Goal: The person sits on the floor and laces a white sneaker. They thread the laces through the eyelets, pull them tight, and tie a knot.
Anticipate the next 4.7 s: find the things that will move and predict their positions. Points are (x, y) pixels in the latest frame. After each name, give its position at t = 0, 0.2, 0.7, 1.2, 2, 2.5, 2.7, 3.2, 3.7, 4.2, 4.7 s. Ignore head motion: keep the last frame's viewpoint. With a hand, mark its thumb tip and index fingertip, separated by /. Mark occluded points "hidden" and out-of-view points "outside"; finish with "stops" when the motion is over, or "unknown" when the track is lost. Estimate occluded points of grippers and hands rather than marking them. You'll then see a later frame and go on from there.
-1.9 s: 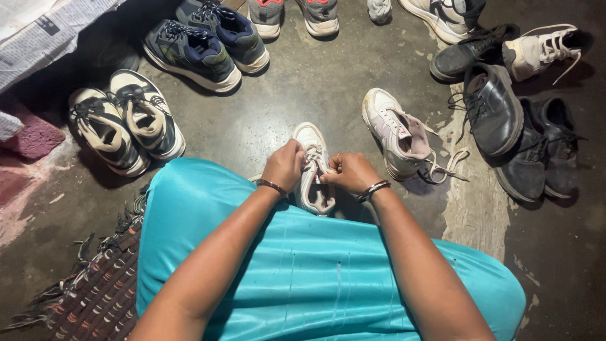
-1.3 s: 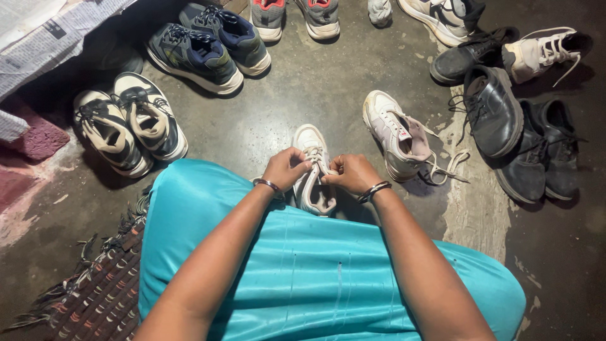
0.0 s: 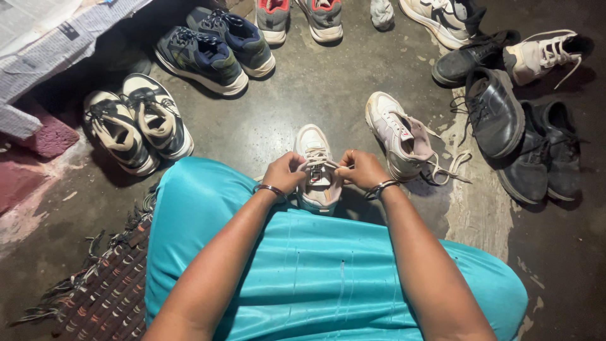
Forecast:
white sneaker: (316, 170) (316, 169) (315, 168) (319, 167) (320, 161) (327, 163) (328, 162) (338, 164) (339, 165) (336, 163) (334, 161)
white shoelace: (319, 162) (319, 160) (341, 163) (319, 156) (323, 156) (327, 154) (329, 154) (325, 151) (328, 153) (347, 153) (346, 154)
left hand: (305, 174)/(303, 164) (309, 168)/(303, 168) (297, 163)/(297, 167) (295, 165)/(299, 166) (304, 171)/(301, 158) (299, 161)/(296, 160) (311, 170)/(304, 168) (286, 132)/(273, 144) (278, 84)/(279, 81) (343, 150)/(342, 148) (342, 154)/(339, 154)
right hand: (337, 172)/(342, 170) (337, 182)/(342, 172) (382, 149)/(383, 148) (335, 175)/(339, 166) (344, 160)/(343, 158) (344, 175)/(353, 170) (343, 173)/(354, 167) (364, 168)/(373, 166) (358, 160)/(363, 150) (355, 154)/(355, 154) (350, 156)/(350, 155)

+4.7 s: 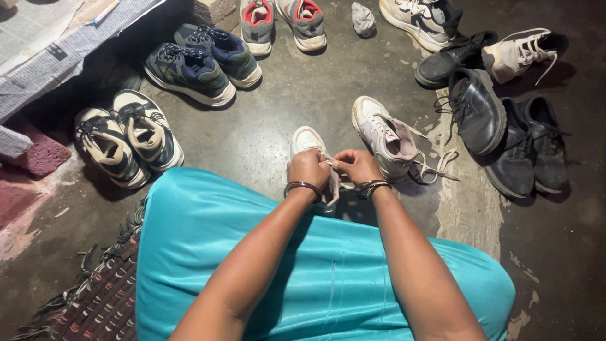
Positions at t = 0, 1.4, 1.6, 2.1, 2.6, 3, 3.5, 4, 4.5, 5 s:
white sneaker: (318, 169) (334, 168) (324, 167) (315, 166) (308, 166) (308, 167) (312, 170) (311, 172) (313, 175) (305, 174)
white shoelace: (329, 161) (331, 156) (331, 157) (356, 152) (327, 162) (308, 155) (314, 156) (313, 160) (315, 166) (306, 166)
left hand: (324, 161)/(321, 162) (318, 181)/(299, 154) (308, 175)/(298, 151) (295, 175)/(293, 159) (304, 172)/(295, 161) (297, 165)/(292, 153) (303, 170)/(300, 164) (303, 172)/(303, 168) (279, 162)/(282, 162) (267, 157)/(269, 156)
right hand: (334, 164)/(334, 162) (340, 149)/(339, 153) (352, 144)/(350, 147) (467, 117)/(460, 121) (361, 131)/(362, 125) (314, 166)/(313, 159) (308, 168)/(310, 165) (312, 168)/(317, 163) (342, 156)/(342, 151) (329, 190)/(337, 175)

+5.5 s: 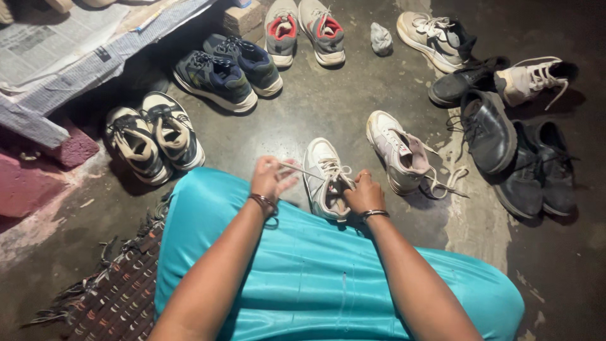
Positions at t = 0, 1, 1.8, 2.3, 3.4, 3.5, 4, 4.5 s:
white shoelace: (324, 173) (331, 180) (331, 181) (327, 175) (331, 177) (329, 176) (348, 177) (342, 181)
left hand: (276, 161)/(277, 160) (323, 200)/(315, 190) (322, 191)/(315, 189) (321, 193)/(316, 180) (321, 191)/(313, 186) (322, 191)/(314, 186) (317, 188)/(308, 185) (325, 185)/(315, 162)
right hand: (349, 191)/(359, 178) (339, 186)/(347, 181) (338, 194)/(345, 175) (336, 179)/(338, 176) (354, 172)/(356, 163) (339, 189)/(339, 179) (388, 155)/(388, 158) (367, 158)/(368, 156)

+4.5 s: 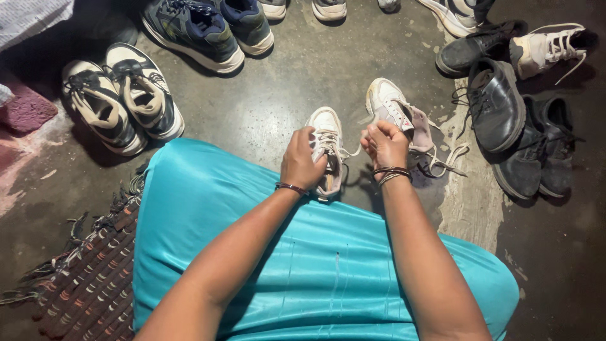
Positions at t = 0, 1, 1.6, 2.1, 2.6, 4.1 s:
white sneaker: (326, 153) (325, 154) (323, 153) (322, 150) (318, 149) (312, 144)
white shoelace: (341, 150) (329, 144) (329, 144) (325, 141) (317, 134) (327, 142)
left hand: (323, 155)/(313, 129) (323, 154)/(328, 144) (326, 154)/(326, 141) (312, 135)/(309, 129) (285, 108)/(286, 113) (321, 143)/(322, 141)
right hand: (371, 125)/(371, 123) (339, 160)/(344, 150) (331, 166)/(342, 146) (338, 154)/(347, 151) (336, 153)/(344, 149) (332, 142)/(336, 143)

